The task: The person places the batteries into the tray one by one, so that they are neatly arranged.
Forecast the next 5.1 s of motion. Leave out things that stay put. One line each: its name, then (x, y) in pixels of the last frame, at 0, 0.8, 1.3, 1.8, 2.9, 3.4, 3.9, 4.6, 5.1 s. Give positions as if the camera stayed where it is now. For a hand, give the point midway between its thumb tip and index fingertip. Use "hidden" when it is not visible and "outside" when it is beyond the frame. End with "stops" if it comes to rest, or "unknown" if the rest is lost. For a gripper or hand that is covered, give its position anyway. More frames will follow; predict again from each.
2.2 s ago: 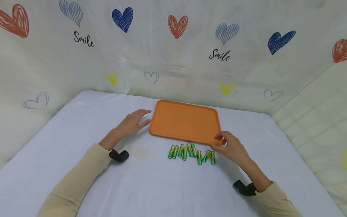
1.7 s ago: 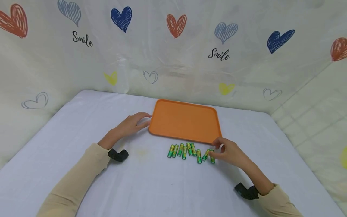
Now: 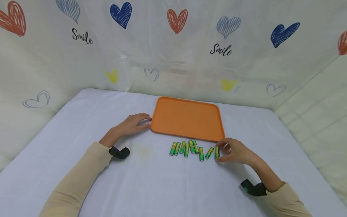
green and yellow battery: (217, 153) (212, 145) (205, 137) (196, 131) (184, 123) (180, 120) (173, 118) (163, 116) (158, 117)
right hand: (221, 155) (217, 146) (210, 138) (201, 132) (189, 123) (184, 120) (177, 118) (167, 116) (163, 116)

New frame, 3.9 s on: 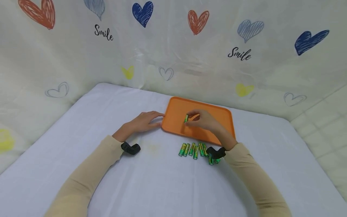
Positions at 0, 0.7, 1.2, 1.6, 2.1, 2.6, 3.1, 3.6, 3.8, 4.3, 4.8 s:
green and yellow battery: (186, 119) (176, 117) (171, 117) (168, 116) stops
right hand: (190, 119) (180, 116) (175, 116) (172, 117) (170, 118) (171, 117) (175, 116) (178, 120) (180, 123) (182, 132) (184, 141)

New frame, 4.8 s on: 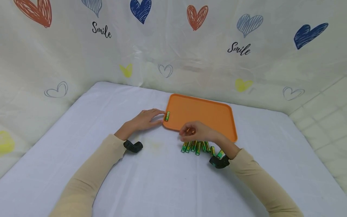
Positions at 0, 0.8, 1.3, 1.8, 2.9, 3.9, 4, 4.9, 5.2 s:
green and yellow battery: (184, 147) (184, 147) (184, 148) (184, 148) (181, 134) (179, 115) (178, 114) (174, 114) (174, 114)
right hand: (185, 138) (188, 145) (188, 150) (187, 151) (186, 135) (183, 115) (182, 115) (179, 112) (179, 113)

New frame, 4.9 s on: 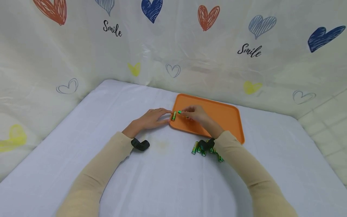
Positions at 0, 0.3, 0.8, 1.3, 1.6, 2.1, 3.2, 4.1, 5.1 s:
right hand: (186, 112) (186, 113) (187, 114) (184, 115) (184, 116) (187, 119) (194, 132) (199, 147) (199, 150)

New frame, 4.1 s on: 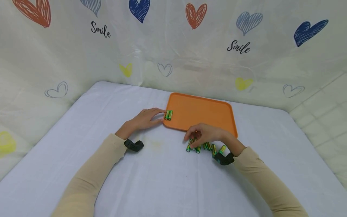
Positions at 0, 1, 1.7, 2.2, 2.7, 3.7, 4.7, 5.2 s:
green and yellow battery: (190, 145) (188, 146) (186, 143) (184, 137) (182, 130) (177, 116) stops
right hand: (192, 144) (192, 148) (191, 144) (189, 139) (186, 131) (182, 117) (182, 113) (181, 113)

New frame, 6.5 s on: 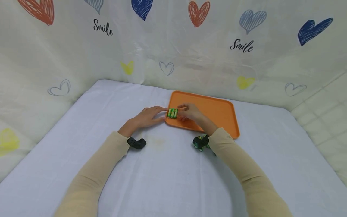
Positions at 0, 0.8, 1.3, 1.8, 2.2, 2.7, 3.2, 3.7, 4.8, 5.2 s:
green and yellow battery: (197, 143) (197, 143) (197, 143) (197, 143) (197, 143) (197, 143) (197, 143) (198, 142) (197, 138) (197, 133)
right hand: (182, 110) (185, 112) (187, 117) (190, 123) (195, 128) (202, 136) (202, 139) (202, 143) (201, 139) (201, 132)

